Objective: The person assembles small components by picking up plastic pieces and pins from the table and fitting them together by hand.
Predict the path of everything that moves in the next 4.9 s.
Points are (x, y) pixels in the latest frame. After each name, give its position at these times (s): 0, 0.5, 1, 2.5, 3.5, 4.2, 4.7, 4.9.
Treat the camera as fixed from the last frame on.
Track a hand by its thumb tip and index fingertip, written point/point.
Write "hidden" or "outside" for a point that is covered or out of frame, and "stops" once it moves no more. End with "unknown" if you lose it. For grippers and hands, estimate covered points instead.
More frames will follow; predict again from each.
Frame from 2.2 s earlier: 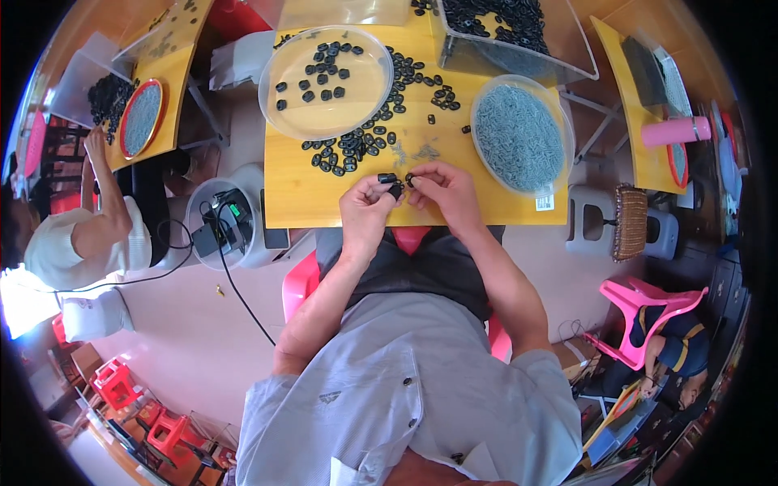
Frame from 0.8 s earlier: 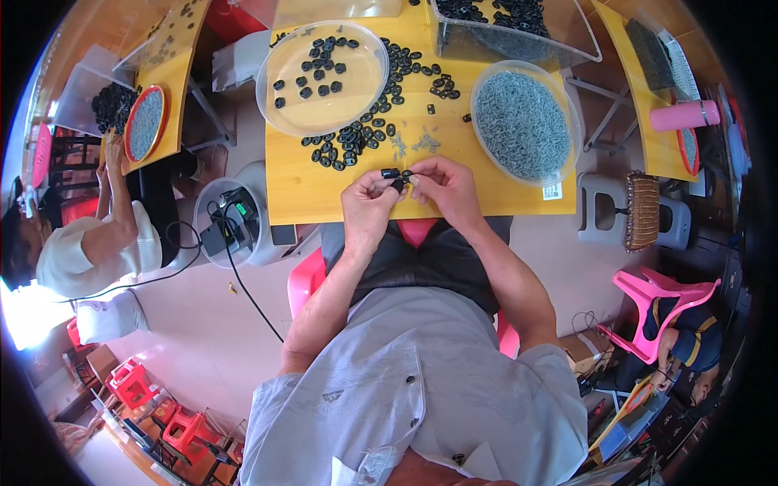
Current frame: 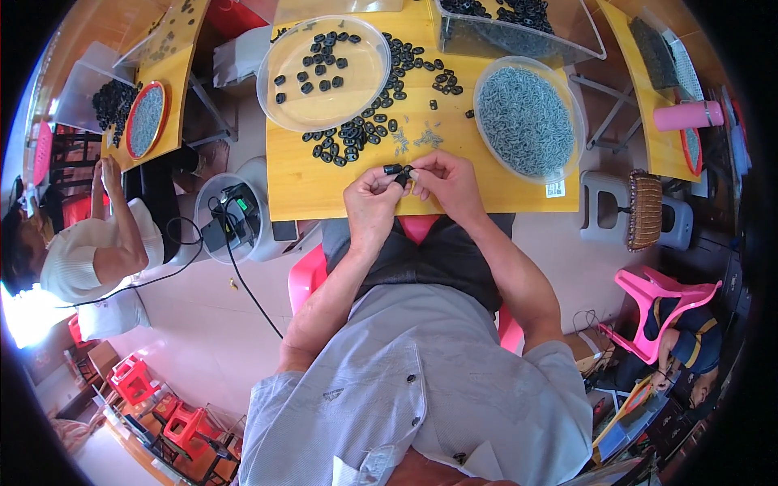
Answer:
black oval plastic cap: (408, 169) (411, 184) (410, 185) (418, 174) hidden hidden hidden hidden
black oval plastic cap: (393, 125) (393, 125) (393, 125) (393, 125) (396, 128) (406, 168) hidden hidden
left hand: (398, 182)/(400, 170) (402, 195)/(405, 178) (406, 195)/(404, 181) (409, 194)/(402, 179) (409, 193)/(404, 186) (396, 179)/(394, 168) (391, 181)/(391, 165) (398, 183)/(400, 169)
right hand: (417, 174)/(412, 169) (418, 183)/(421, 173) (416, 182)/(418, 173) (421, 173)/(422, 165) (401, 133)/(405, 123) (414, 171)/(415, 159) (442, 106)/(441, 100) (446, 102)/(444, 101)

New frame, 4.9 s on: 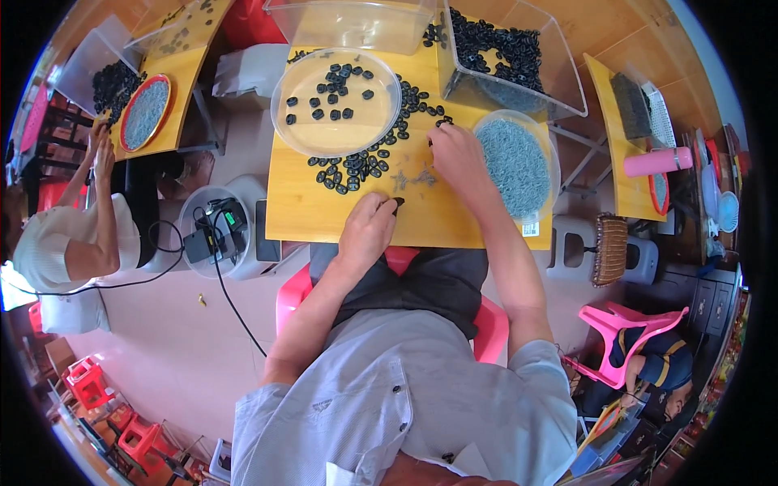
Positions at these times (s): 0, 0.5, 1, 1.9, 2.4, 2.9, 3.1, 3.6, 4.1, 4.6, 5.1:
small black plastic base piece: (430, 143) (423, 170) (396, 198) (374, 196) (385, 200) (390, 205) (391, 207) (390, 206) (393, 208) (390, 208) (335, 189)
left hand: (391, 215)/(395, 202) (374, 213)/(376, 199) (388, 204)/(390, 198) (373, 205)/(374, 191) (383, 207)/(382, 196) (385, 212)/(387, 201) (385, 214)/(389, 203) (384, 212)/(389, 201) (390, 211)/(392, 207) (384, 213)/(388, 206) (334, 194)/(336, 183)
right hand: (441, 145)/(439, 144) (427, 174)/(431, 169) (405, 200)/(403, 197) (405, 160)/(407, 158) (407, 200)/(404, 194) (406, 204)/(404, 194) (406, 205)/(404, 195) (408, 206)/(405, 200) (408, 207)/(406, 203) (405, 210)/(404, 205) (377, 200)/(380, 192)

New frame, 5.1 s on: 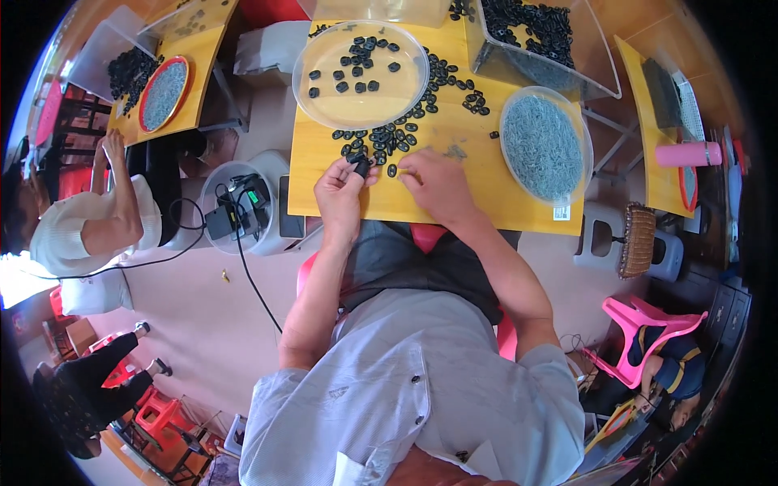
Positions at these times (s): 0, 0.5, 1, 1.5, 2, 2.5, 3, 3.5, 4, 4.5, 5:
black oval plastic cap: (391, 170) (393, 177) (414, 176) (436, 175) (433, 176) (430, 177) (430, 178) (428, 178) (429, 193) stops
small black plastic base piece: (361, 163) (365, 164) (404, 175) (417, 178) (418, 181) (421, 181) (421, 182) (423, 181) (428, 194) stops
left hand: (359, 168)/(362, 157) (365, 171)/(370, 161) (401, 180)/(405, 171) (411, 184)/(415, 173) (410, 186)/(417, 177) (414, 187)/(419, 177) (415, 187)/(419, 178) (416, 187)/(419, 175) (420, 202)/(424, 185) (422, 203)/(416, 193) (425, 205)/(421, 195)
right hand: (404, 175)/(407, 167) (397, 180)/(402, 169) (431, 174)/(429, 167) (442, 179)/(435, 168) (437, 182)/(432, 172) (435, 184)/(430, 172) (434, 185)/(431, 174) (434, 186)/(429, 175) (437, 191)/(432, 175) (435, 193)/(432, 178) (435, 197)/(433, 183)

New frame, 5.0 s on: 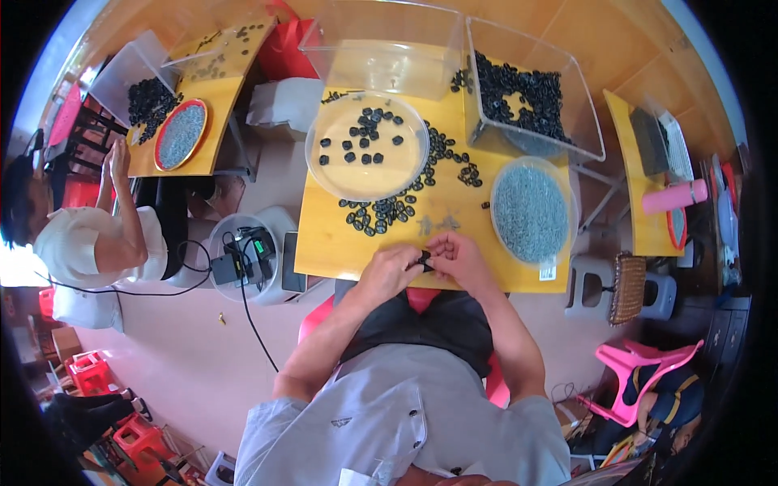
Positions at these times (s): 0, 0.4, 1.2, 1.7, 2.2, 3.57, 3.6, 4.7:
black oval plastic cap: (425, 258) (431, 240) hidden hidden hidden hidden hidden hidden
small black plastic base piece: (425, 259) (431, 240) hidden hidden hidden hidden hidden hidden
right hand: (429, 260)/(429, 248) (435, 238)/(433, 227) (444, 191)/(444, 186) (446, 180)/(440, 171) (482, 186)/(480, 182) (452, 209)/(452, 206) (452, 209)/(452, 206) (446, 219)/(450, 217)

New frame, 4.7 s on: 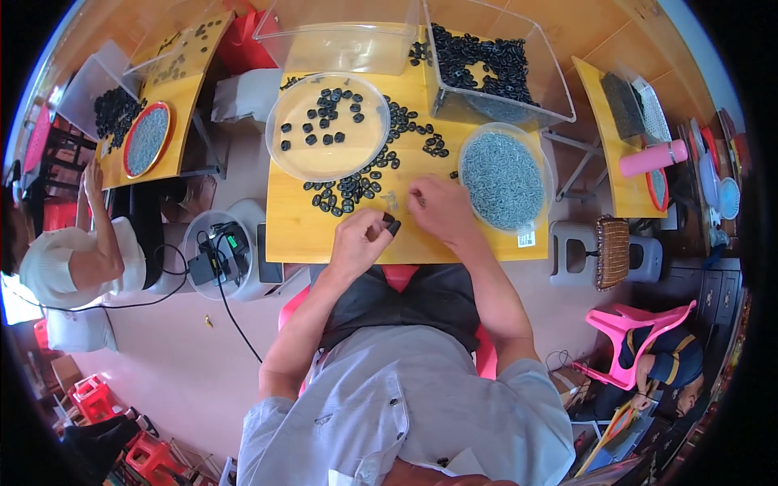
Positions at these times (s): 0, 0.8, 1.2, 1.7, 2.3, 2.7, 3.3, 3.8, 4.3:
small black plastic base piece: hidden hidden hidden (433, 183) (428, 219) (420, 218) (420, 226) stops
small metal pin: hidden (465, 203) (458, 209) (447, 205) (435, 220) (430, 223) (426, 226) (426, 228) (426, 232)
left hand: (389, 231)/(386, 222) (416, 151)/(419, 149) (416, 149)/(415, 143) (426, 189)/(434, 180) (420, 221)/(428, 207) (415, 222)/(418, 205) (413, 230)/(418, 218) (413, 230)/(417, 219) (412, 234)/(417, 226)
right hand: (416, 194)/(419, 192) (472, 208)/(472, 203) (464, 214)/(464, 209) (456, 219)/(452, 209) (446, 225)/(440, 217) (437, 227)/(435, 217) (433, 229)/(431, 220) stops

